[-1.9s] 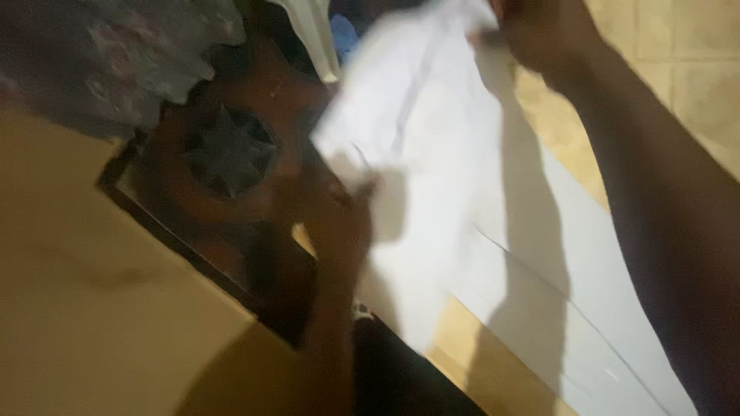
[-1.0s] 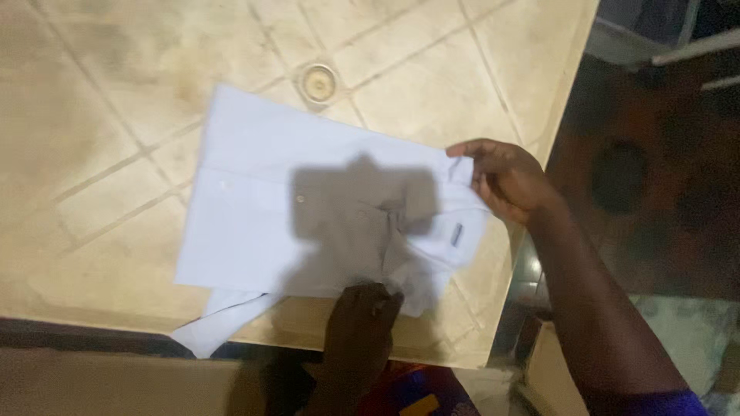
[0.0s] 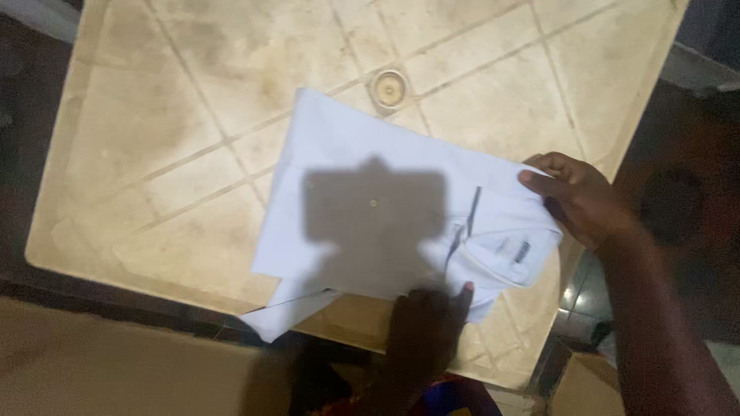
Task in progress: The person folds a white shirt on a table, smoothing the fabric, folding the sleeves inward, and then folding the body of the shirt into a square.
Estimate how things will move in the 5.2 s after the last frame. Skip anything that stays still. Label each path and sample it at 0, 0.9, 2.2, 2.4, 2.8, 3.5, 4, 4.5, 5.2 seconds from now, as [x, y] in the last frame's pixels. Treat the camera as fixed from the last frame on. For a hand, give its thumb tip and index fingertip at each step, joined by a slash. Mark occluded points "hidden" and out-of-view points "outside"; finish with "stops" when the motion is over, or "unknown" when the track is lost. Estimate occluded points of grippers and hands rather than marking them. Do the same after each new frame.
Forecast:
white long-sleeved shirt: [395, 214] [205, 145] [276, 175] [263, 166] [277, 174] [284, 171] [282, 197] [289, 208] [274, 191]
left hand: [456, 316]/[466, 283] [5, 155]/[52, 146] [324, 293]/[312, 294] [354, 305]/[346, 303] [302, 256]/[269, 245] [302, 232]/[290, 228] [395, 316]/[393, 274] [214, 296]/[186, 249] [51, 221]/[18, 174]
right hand: [522, 176]/[519, 177] outside [464, 159]/[455, 139] [513, 188]/[503, 177] [449, 203]/[484, 169] [422, 225]/[425, 207] [445, 259]/[457, 235] [438, 344]/[450, 357] [401, 302]/[450, 286]

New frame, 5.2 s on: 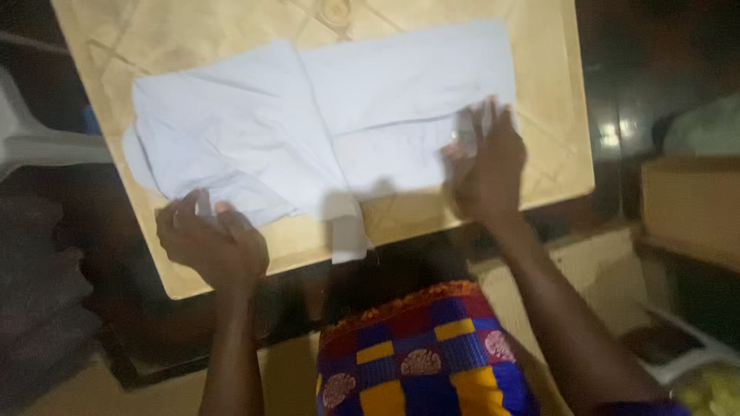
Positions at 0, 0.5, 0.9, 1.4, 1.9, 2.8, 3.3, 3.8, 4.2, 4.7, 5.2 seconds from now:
white long-sleeved shirt: [324, 129] [343, 147] [354, 133] [350, 136] [325, 136] [328, 130] [334, 128] [327, 121] [318, 134] [314, 128] [322, 127]
left hand: [223, 207]/[193, 193] [198, 160]/[171, 138] [182, 132]/[150, 110] [129, 149]/[104, 130] [76, 106]/[49, 102] [79, 72]/[68, 93] [87, 101]/[51, 98] [118, 216]/[108, 238] [55, 193]/[58, 199] [122, 147]/[119, 184] [75, 106]/[47, 115]
right hand: [454, 146]/[483, 112] [448, 103]/[474, 66] [477, 68]/[501, 26] [515, 66]/[538, 29] [490, 61]/[507, 26] [437, 64]/[447, 20] [456, 57]/[477, 17] [489, 121]/[503, 118] [421, 169]/[428, 168] [297, 246]/[313, 249] [366, 69]/[380, 35]

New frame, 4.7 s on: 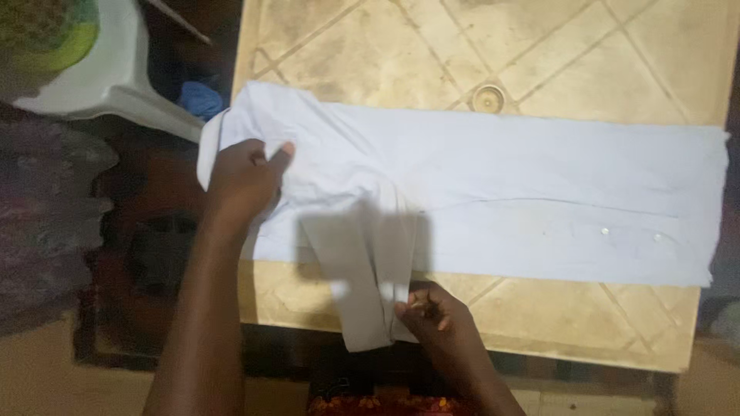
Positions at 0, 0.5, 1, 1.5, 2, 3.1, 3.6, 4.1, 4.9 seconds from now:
white long-sleeved shirt: [457, 194] [469, 197] [475, 197] [469, 196] [471, 196] [459, 198] [478, 191] [477, 192] [454, 186]
left hand: [293, 150]/[273, 179] [275, 101]/[245, 98] [254, 83]/[222, 59] [249, 81]/[222, 78] [266, 79]/[251, 71] [366, 138]/[324, 72] [338, 112]/[285, 65] [318, 107]/[257, 71] [312, 103]/[248, 62]
right hand: [400, 304]/[409, 311] [542, 164]/[569, 138] [538, 155]/[572, 116] [537, 154]/[576, 116] [540, 152]/[580, 114] [517, 140]/[578, 110] [378, 147]/[411, 94] [383, 132]/[417, 82] [536, 119]/[603, 107]

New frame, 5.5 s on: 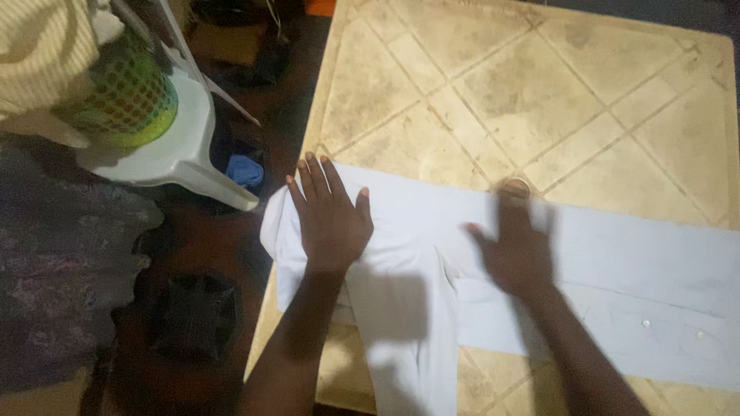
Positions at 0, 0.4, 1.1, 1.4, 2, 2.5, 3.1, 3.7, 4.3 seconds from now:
white long-sleeved shirt: [474, 268] [496, 271] [493, 280] [502, 303] [525, 275] [527, 266] [552, 270] [534, 270] [510, 290]
left hand: [365, 190]/[320, 158] [362, 191]/[320, 159] [353, 192]/[319, 159] [503, 237]/[488, 192] [550, 293]/[546, 251] [553, 298]/[552, 292] [569, 292]/[562, 287] [556, 306]/[557, 299] [557, 269]/[562, 234]
right hand: [466, 226]/[505, 185] [388, 208]/[418, 169] [569, 241]/[618, 210] [510, 259]/[544, 218] outside [717, 332]/[722, 344] [664, 333]/[672, 306] [702, 346]/[705, 338] [556, 279]/[575, 248]

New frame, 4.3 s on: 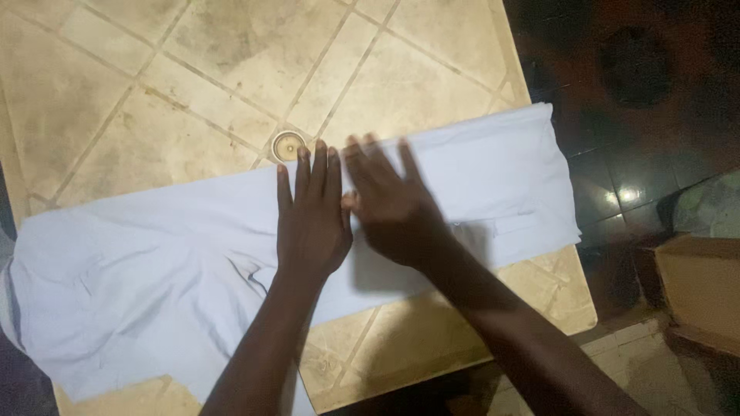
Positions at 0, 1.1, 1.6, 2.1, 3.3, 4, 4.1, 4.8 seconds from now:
white long-sleeved shirt: [312, 237] [272, 251] [286, 245] [306, 227] [285, 230] [288, 227] [290, 225] [282, 231]
left hand: [348, 191]/[336, 151] [353, 198]/[316, 152] [145, 194]/[91, 159] [145, 205]/[127, 184] [328, 193]/[300, 145] [326, 187]/[286, 145] stops
right hand: [361, 198]/[358, 158] [460, 143]/[502, 92] [464, 148]/[505, 98] [216, 246]/[221, 173] [324, 195]/[341, 135] [382, 144]/[418, 85] [340, 180]/[362, 118] [352, 169]/[383, 108]

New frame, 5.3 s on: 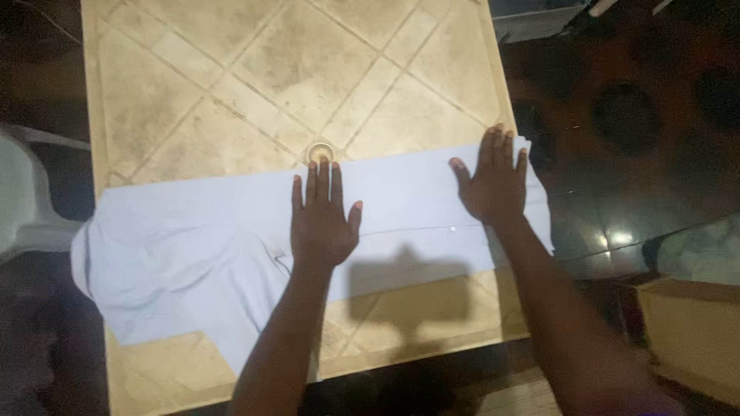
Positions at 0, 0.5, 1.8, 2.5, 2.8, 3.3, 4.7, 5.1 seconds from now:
white long-sleeved shirt: [318, 235] [325, 234] [338, 238] [313, 212] [313, 213] [321, 225] [333, 243] [339, 257]
left hand: [359, 201]/[331, 162] [358, 204]/[330, 166] [358, 211]/[328, 171] [206, 183]/[155, 145] [161, 174]/[118, 142] [87, 224]/[40, 208] [265, 404]/[268, 395] [245, 390]/[253, 396]
right hand: [446, 160]/[486, 125] [388, 195]/[414, 150] [395, 177]/[424, 130] [327, 187]/[351, 141] [329, 188]/[353, 142] [345, 207]/[371, 161] [341, 377]/[345, 356] [315, 385]/[324, 381]

